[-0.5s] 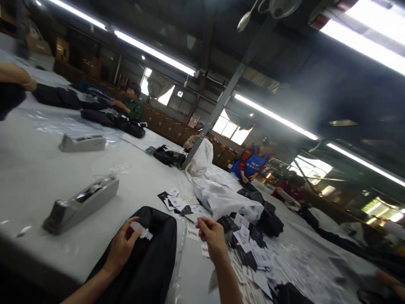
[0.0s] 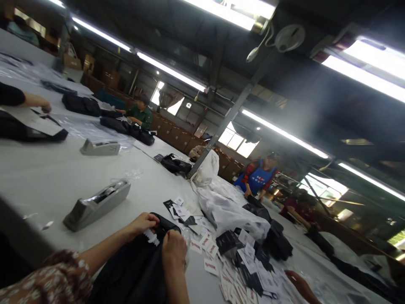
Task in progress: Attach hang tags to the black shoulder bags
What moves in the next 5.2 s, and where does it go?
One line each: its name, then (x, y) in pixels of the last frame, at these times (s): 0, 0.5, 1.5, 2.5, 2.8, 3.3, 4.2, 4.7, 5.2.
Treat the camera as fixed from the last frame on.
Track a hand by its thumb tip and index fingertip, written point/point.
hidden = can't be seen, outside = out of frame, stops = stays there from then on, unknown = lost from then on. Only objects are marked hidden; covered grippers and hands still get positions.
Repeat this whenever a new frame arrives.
black shoulder bag: (138, 269) (138, 265) (140, 257) (140, 257) (140, 257) (140, 257) (138, 263) (138, 266) (137, 267)
small white TJ Maxx tag: hidden hidden (164, 230) (156, 239) (158, 244) (156, 248) hidden hidden (163, 235)
left hand: (159, 223)/(161, 223) (158, 211)/(156, 214) (160, 223)/(161, 225) (161, 217)/(158, 220) (161, 225)/(158, 229) (161, 229)/(157, 235) (159, 231)/(157, 237) (158, 233)/(155, 238) (147, 215)/(148, 219)
right hand: (171, 233)/(166, 236) (166, 228)/(165, 224) (169, 235)/(170, 231) (160, 230)/(160, 225) (164, 230)/(161, 231) (162, 231)/(158, 233) (160, 234)/(157, 233) (161, 236)/(157, 236) (170, 244)/(174, 239)

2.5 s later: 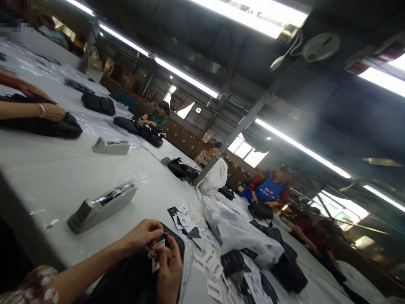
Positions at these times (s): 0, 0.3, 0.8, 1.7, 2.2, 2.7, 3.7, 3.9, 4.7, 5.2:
black shoulder bag: (139, 274) (139, 274) (139, 274) (136, 279) (136, 281) (135, 282) (153, 250) stops
small white TJ Maxx tag: (158, 255) (160, 260) (158, 265) hidden hidden (165, 250) stops
white and black hang tag set: (175, 217) (175, 217) (175, 217) (175, 217) (175, 217) (175, 217) (175, 217) (177, 218) (202, 211) (196, 297)
left hand: (166, 231)/(162, 234) (165, 240)/(161, 244) (164, 243)/(159, 250) (162, 246)/(159, 252) (160, 247)/(157, 253) (151, 226)/(151, 229) (178, 201)/(179, 199) (180, 208)/(178, 208) (212, 190)/(206, 191) (221, 243)/(217, 244)
right hand: (164, 246)/(164, 239) (168, 246)/(165, 246) (165, 247)/(161, 248) (163, 250)/(159, 248) (164, 252)/(160, 251) (173, 263)/(177, 256) unknown

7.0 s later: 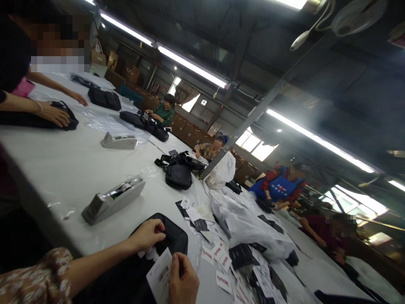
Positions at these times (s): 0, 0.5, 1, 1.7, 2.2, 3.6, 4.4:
black shoulder bag: (139, 270) (137, 272) (136, 269) (135, 263) (133, 258) (149, 264) (154, 247)
white and black hang tag set: (162, 277) (158, 273) (172, 263) (158, 264) (164, 264) (197, 267) (180, 240)
left hand: (162, 235)/(163, 231) (158, 239)/(166, 235) (162, 238)/(164, 238) (162, 214)/(162, 218) (171, 217)/(171, 219) (171, 241)/(167, 247) (177, 241)/(174, 232)
right hand: (178, 255)/(173, 257) (175, 246)/(169, 247) (172, 235)/(167, 240) (173, 230)/(169, 230) (172, 220)/(168, 222) (196, 266)/(195, 267) (175, 243)/(183, 237)

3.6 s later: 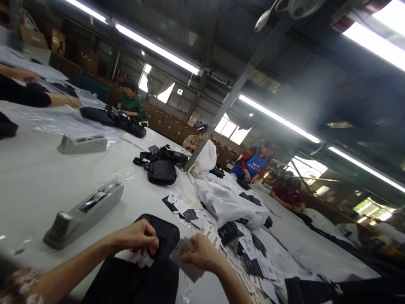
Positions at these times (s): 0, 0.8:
black shoulder bag: (138, 270) (141, 253)
white and black hang tag set: (188, 258) (168, 237)
left hand: (159, 241)/(156, 248) (165, 240)/(162, 231)
right hand: (187, 257)/(186, 259) (163, 242)/(172, 233)

